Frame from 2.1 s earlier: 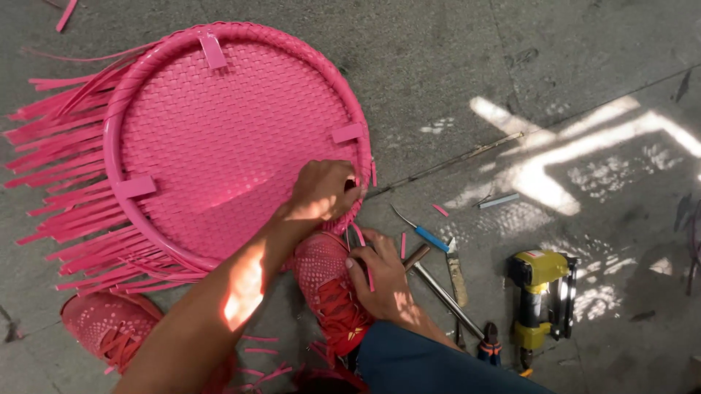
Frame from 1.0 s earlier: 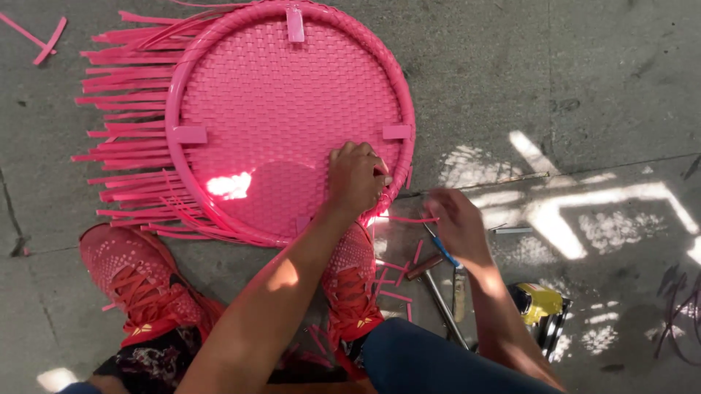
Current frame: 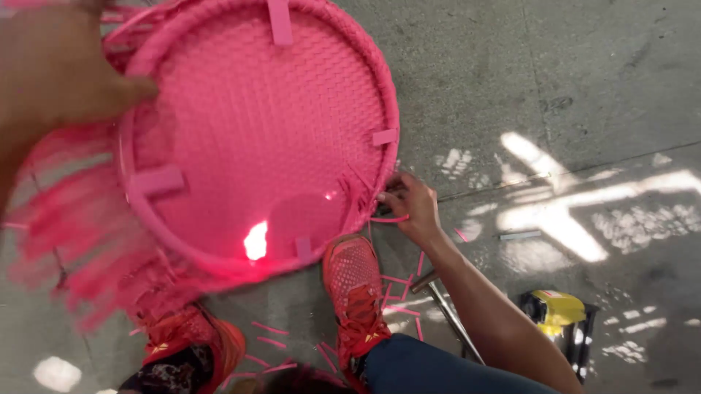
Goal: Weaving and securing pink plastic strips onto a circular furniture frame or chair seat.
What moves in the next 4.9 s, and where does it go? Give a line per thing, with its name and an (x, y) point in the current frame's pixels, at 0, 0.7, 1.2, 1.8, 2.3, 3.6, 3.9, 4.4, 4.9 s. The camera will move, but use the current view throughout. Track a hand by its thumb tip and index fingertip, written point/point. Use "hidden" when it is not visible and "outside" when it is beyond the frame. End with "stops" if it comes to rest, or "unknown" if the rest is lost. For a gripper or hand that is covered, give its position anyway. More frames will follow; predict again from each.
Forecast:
round pink woven seat frame: (259, 134) (244, 161) (277, 152) (266, 147) (256, 149) (247, 153) (252, 160) (249, 154) (249, 154)
left hand: (150, 87)/(122, 9) (127, 149)/(136, 47) (175, 93)/(174, 74) (378, 230)/(378, 214) (358, 219)/(356, 216) (348, 222)/(346, 225) (346, 231)/(338, 219) (353, 267)/(344, 233) (355, 260)/(346, 227)
right hand: (380, 195)/(387, 187) (370, 168)/(395, 121) (390, 139)/(399, 133) (387, 136)/(388, 139) (384, 148)/(387, 147) (380, 255)/(381, 244) (355, 226)/(364, 221) (349, 216)/(352, 210) (350, 213)/(353, 208)

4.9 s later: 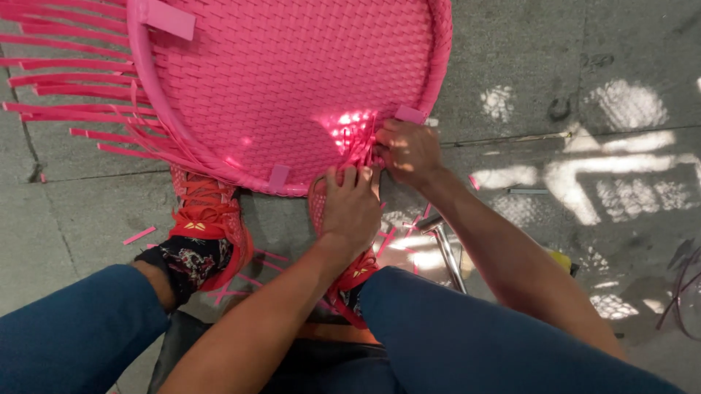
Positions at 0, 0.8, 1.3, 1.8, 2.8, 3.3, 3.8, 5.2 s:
round pink woven seat frame: (290, 53) (303, 42) (309, 45) (306, 56) (316, 57) (322, 66) (315, 68) (332, 71)
yellow and black pneumatic staple gun: (562, 264) (543, 277) (543, 275) (445, 152) (388, 138) (389, 145) (387, 143) (523, 200)
left hand: (375, 200)/(374, 164) (378, 201)/(376, 170) (376, 202)/(381, 163) (379, 201)/(379, 164) (386, 204)/(380, 176) (382, 200)/(378, 174) (379, 197)/(376, 165) (389, 196)/(387, 175)
right hand: (378, 150)/(384, 146) (505, 277)/(547, 266) (528, 288)/(580, 261) (425, 126)/(438, 74) (369, 119)/(383, 87) (368, 127)/(383, 93) (362, 128)/(390, 85) (399, 159)/(399, 165)

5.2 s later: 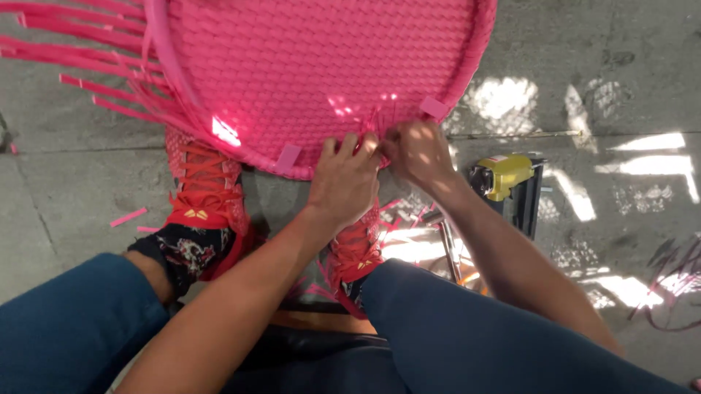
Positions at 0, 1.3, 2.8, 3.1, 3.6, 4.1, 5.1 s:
round pink woven seat frame: (320, 33) (312, 34) (319, 25) (325, 37) (329, 42) (330, 43) (318, 17)
yellow and black pneumatic staple gun: (509, 188) (509, 188) (480, 165) (418, 130) (408, 128) (402, 126) (525, 189)
left hand: (374, 177)/(373, 154) (376, 183)/(377, 157) (380, 152)/(378, 146) (377, 152)/(378, 144) (378, 155)/(377, 142) (377, 153)/(377, 144) (384, 152)/(378, 143)
right hand: (386, 138)/(386, 144) (389, 134)/(392, 130) (476, 118)/(464, 86) (394, 78)/(400, 81) (378, 84)/(391, 80) (368, 81)/(387, 76) (514, 165)/(540, 115)

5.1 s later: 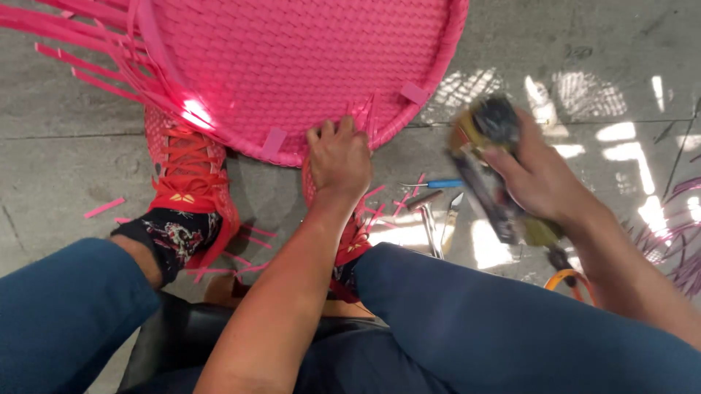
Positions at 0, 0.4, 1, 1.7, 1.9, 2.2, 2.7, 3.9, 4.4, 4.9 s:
round pink woven seat frame: (305, 27) (314, 41) (318, 42) (311, 22) (299, 23) (306, 23) (309, 33) (303, 36) (296, 49) (319, 63)
yellow and black pneumatic staple gun: (498, 170) (416, 129) (395, 121) (451, 136) (519, 147) (512, 165) (494, 161) stops
blue-handled awl: (436, 184) (436, 184) (436, 184) (436, 184) (436, 184) (436, 184) (410, 155) (449, 142) (449, 155) (449, 155)
metal-handled hammer: (429, 227) (429, 227) (429, 227) (429, 227) (429, 227) (429, 227) (429, 227) (429, 227) (432, 244) (410, 152)
left hand: (366, 153)/(361, 145) (365, 156)/(364, 149) (368, 154)/(362, 146) (363, 159)/(360, 151) (363, 153)/(359, 146) (366, 151)/(361, 146) (372, 153)/(366, 146) (372, 155)/(365, 142) (343, 99)/(342, 80) (235, 55)/(219, 37)
right hand: (487, 152)/(503, 111) (393, 99)/(407, 89) (367, 95)/(392, 85) (425, 115)/(427, 78) (500, 145)/(528, 95) (498, 182)/(519, 151) (416, 166)/(409, 148) (438, 142)/(444, 130) (429, 237)/(437, 228) (423, 167)/(413, 139)

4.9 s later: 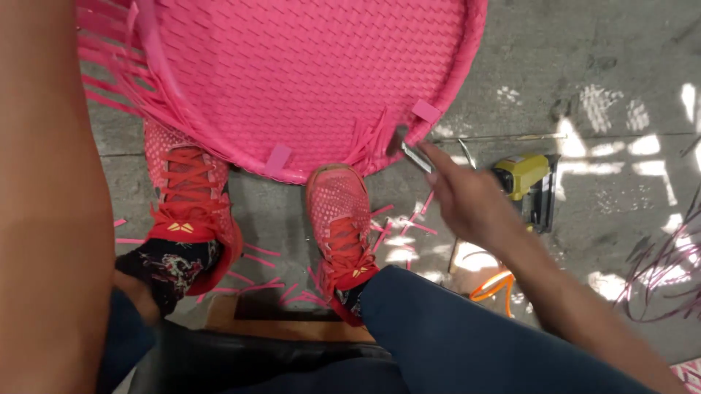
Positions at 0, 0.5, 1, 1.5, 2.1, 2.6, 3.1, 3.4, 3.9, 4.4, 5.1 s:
round pink woven seat frame: (312, 31) (322, 20) (330, 19) (291, 6) outside outside (313, 5) (317, 6) (325, 4) outside outside
metal-handled hammer: (419, 160) (419, 108) (423, 108) (404, 224) (398, 231) stops
knife with worn tan handle: (455, 254) (455, 254) (455, 254) (455, 254) (456, 219) (436, 167) (430, 141) (427, 142) (426, 139) (425, 139) (467, 148)
left hand: (198, 20)/outside (238, 73)/(232, 61) (288, 45)/(289, 33) (361, 46)/(366, 43) (384, 121)/(380, 115) (372, 122)/(372, 119) (370, 119)/(370, 117) (366, 122)/(368, 119) (361, 128)/(364, 121) (356, 126)/(361, 122) (391, 85)/(416, 78)
right hand: (435, 177)/(429, 138) (435, 123)/(437, 80) (444, 166)/(422, 113) (403, 236)/(412, 222) (440, 208)/(451, 207) (404, 150)/(395, 159) (393, 138)/(388, 154) (387, 135)/(391, 154) (392, 140)/(390, 155) (386, 141)/(389, 156) (401, 148)/(402, 136)

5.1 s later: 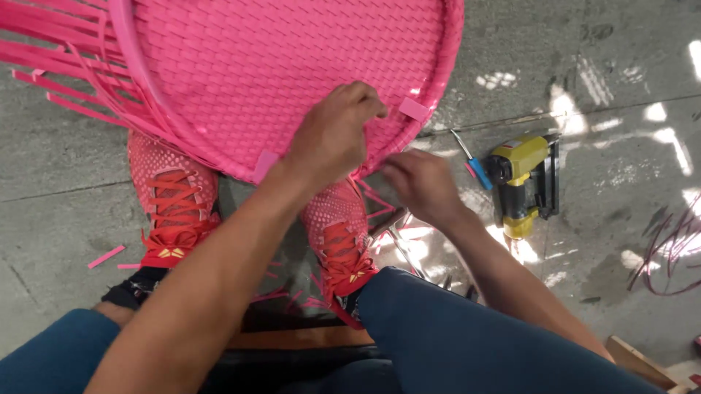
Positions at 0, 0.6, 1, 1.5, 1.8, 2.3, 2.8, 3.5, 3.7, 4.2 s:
round pink woven seat frame: (287, 33) (287, 22) (303, 24) (296, 33) (298, 31) (308, 39) (302, 35) (299, 41) (307, 45) (297, 40)
knife with worn tan handle: (425, 194) (440, 211) stops
left hand: (360, 123)/(383, 113) (368, 129)/(375, 122) (360, 126)/(378, 123) (358, 142)/(357, 138) (355, 139)/(354, 135) (354, 153)/(359, 149) (361, 177)/(358, 153) (372, 153)/(363, 152) (361, 175)/(359, 163) (360, 177)/(361, 162)
right hand: (384, 173)/(385, 162) (367, 165)/(373, 161) (376, 142)/(375, 145) (378, 159)/(383, 149) (371, 154)/(374, 143) (374, 138)/(375, 135) (366, 143)/(375, 135) (370, 133)/(371, 130) (372, 142)/(375, 132) (425, 174)/(423, 168)

